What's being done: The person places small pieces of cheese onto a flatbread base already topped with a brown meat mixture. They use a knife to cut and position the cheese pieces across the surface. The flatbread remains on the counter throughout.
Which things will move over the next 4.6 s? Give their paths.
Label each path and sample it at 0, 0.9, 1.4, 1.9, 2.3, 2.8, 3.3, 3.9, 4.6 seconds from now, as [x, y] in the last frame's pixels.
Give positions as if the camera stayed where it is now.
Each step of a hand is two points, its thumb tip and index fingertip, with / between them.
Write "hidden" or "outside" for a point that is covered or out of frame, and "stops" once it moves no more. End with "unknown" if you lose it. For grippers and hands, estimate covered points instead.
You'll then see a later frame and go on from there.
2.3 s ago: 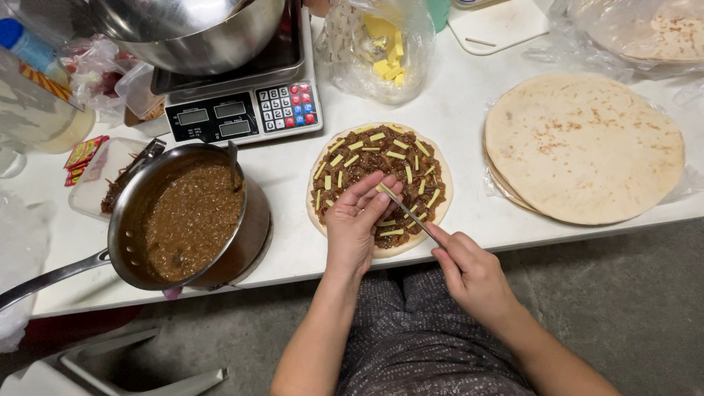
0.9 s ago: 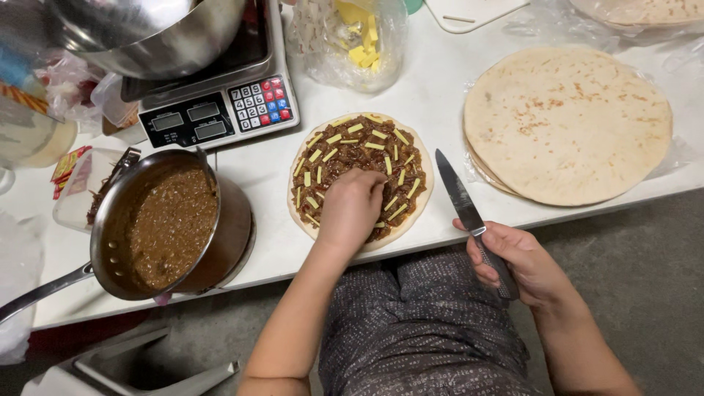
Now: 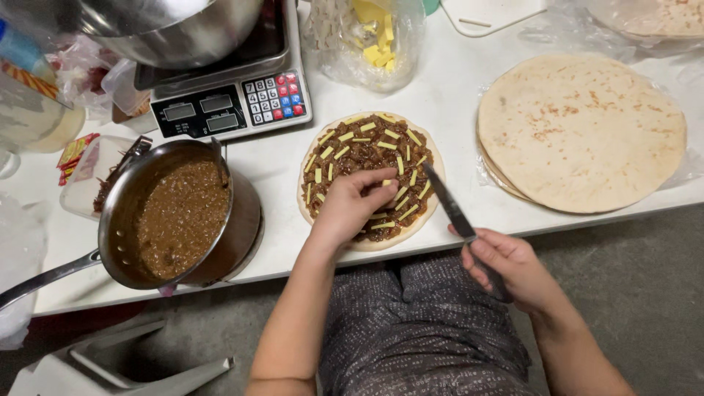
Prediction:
steel kitchen knife: [465, 231] [420, 225] [425, 217] [416, 257] [435, 245] [463, 233] [467, 231] [413, 228] [405, 228]
thin yellow cheese strip: [387, 183] [385, 189] [390, 181] [375, 192] [364, 201] hidden hidden [366, 189] [370, 191]
left hand: [395, 190]/[395, 174] [382, 192]/[382, 173] [383, 185]/[382, 168] [367, 208]/[374, 196] [364, 203]/[369, 195] [376, 203]/[378, 197] [368, 193]/[370, 185] [361, 192]/[359, 172] [363, 193]/[356, 171]
right hand: [473, 246]/[453, 233] [432, 254]/[425, 222] [437, 244]/[431, 213] [432, 261]/[402, 259] [446, 255]/[418, 249] [475, 240]/[448, 232] [479, 241]/[452, 231] [422, 254]/[416, 227] [414, 250]/[406, 221]

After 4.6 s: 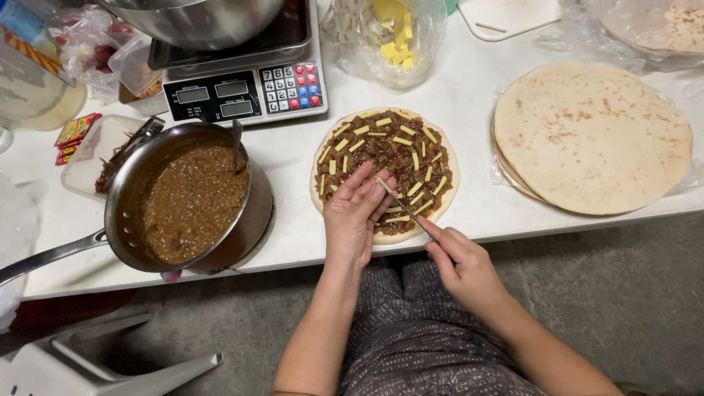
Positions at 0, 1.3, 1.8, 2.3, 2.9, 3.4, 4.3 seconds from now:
steel kitchen knife: [419, 223] [427, 237] [419, 254] [455, 225] [466, 220] [488, 158] [492, 159]
thin yellow cheese strip: [385, 186] hidden hidden hidden [355, 162] hidden hidden
left hand: [379, 187]/[372, 165] [368, 192]/[374, 172] [364, 208]/[371, 200] [354, 158]/[350, 153] [352, 143]/[349, 143] [384, 79]/[386, 73] [400, 42]/[399, 33]
right hand: [427, 246]/[420, 216] [441, 256]/[424, 248] [433, 261]/[408, 254] [466, 235]/[441, 225] [475, 232]/[451, 222] [499, 168]/[476, 158] [497, 169]/[473, 157]

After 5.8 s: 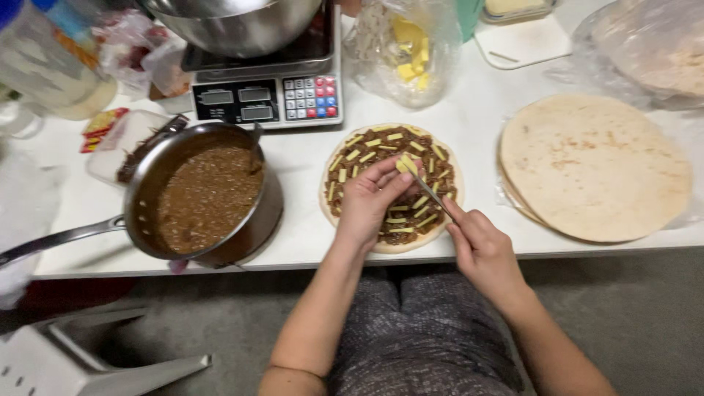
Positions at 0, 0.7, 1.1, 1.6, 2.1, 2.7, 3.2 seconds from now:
steel kitchen knife: [444, 209] [484, 213] [430, 264] [415, 276] [410, 249] [412, 248] [415, 245]
yellow cheese chunk: [405, 165] [410, 63] hidden hidden hidden hidden hidden
short yellow cheese strip: hidden [458, 154] [386, 201] [371, 222] [371, 213] stops
left hand: [407, 173]/[408, 152] [424, 68]/[417, 38] [383, 210]/[395, 188] [359, 230]/[366, 214] [365, 216]/[370, 200] [367, 214]/[373, 199] [373, 217]/[374, 198]
right hand: [451, 227]/[446, 199] [484, 234]/[483, 208] [447, 276]/[420, 270] [429, 284]/[404, 280] [419, 273]/[412, 245] [420, 271]/[412, 241] [421, 265]/[416, 235]

